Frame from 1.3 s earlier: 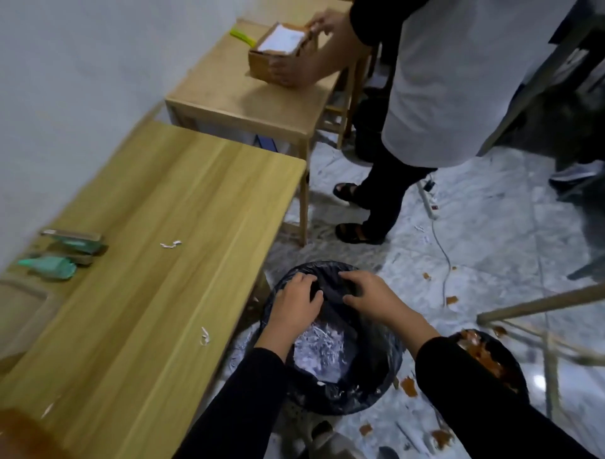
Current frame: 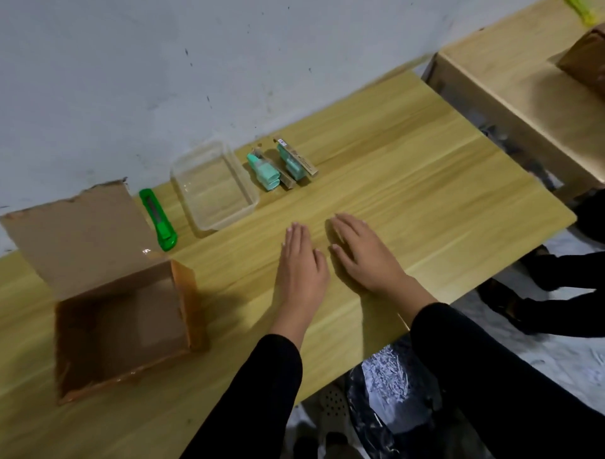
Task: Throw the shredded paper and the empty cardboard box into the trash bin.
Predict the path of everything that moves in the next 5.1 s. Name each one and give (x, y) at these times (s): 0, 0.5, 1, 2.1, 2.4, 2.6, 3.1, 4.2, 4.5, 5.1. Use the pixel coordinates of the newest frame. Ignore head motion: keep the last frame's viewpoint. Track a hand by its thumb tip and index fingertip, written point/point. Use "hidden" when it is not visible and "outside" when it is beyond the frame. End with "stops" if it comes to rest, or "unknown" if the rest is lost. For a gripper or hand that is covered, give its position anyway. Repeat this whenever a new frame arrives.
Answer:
open brown cardboard box: (118, 308) (118, 308) (118, 308) (118, 308) (118, 308) (118, 308) (118, 308) (118, 308) (118, 308) (293, 270)
white paper shreds: hidden (362, 255) (314, 241) (473, 397) hidden hidden hidden hidden hidden hidden
white paper shreds: (378, 308) (378, 308) (378, 308) (378, 308) (378, 308) (378, 308) (363, 298) (399, 319) hidden hidden
left hand: (316, 245)/(300, 221) (262, 264)/(253, 244) (265, 269)/(254, 246) (306, 304)/(299, 276) (305, 304)/(298, 275) (301, 308)/(294, 277) (300, 313)/(293, 280) (271, 292)/(266, 263) (70, 313)/(48, 288) (231, 295)/(225, 256)
right hand: (332, 243)/(332, 215) (360, 273)/(368, 244) (305, 244)/(306, 222) (483, 402)/(482, 391) (472, 391)/(473, 377) (412, 326)/(412, 316) (370, 300)/(371, 300) (392, 309)/(392, 291) (181, 300)/(199, 263) (357, 325)/(368, 280)

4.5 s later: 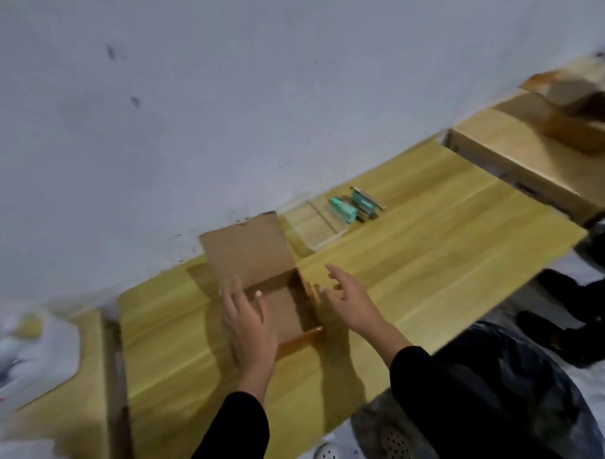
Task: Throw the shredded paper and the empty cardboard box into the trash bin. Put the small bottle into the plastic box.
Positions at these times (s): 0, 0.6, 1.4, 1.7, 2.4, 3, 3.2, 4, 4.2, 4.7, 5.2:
open brown cardboard box: (268, 289) (403, 260) (548, 397) (531, 407) hidden hidden hidden hidden hidden hidden hidden
small teal bottles in card packaging: (354, 205) (354, 205) (354, 205) (354, 205) (354, 205) (344, 205) (342, 203) (350, 193) (325, 191) (301, 219) (301, 219)
left hand: (257, 292)/(237, 277) (360, 279)/(353, 254) (522, 372)/(506, 351) (532, 369)/(515, 352) (317, 217)/(301, 213) (297, 226)/(284, 221) (301, 226)/(289, 218) stops
right hand: (321, 287)/(326, 264) (454, 294)/(457, 263) (590, 444)/(599, 434) (584, 427)/(592, 415) (401, 222)/(406, 205) (339, 207)/(354, 183) (339, 206)/(353, 181) (344, 197)/(358, 180) (321, 196)/(333, 174) (303, 224)/(307, 197) (307, 222)/(310, 200)

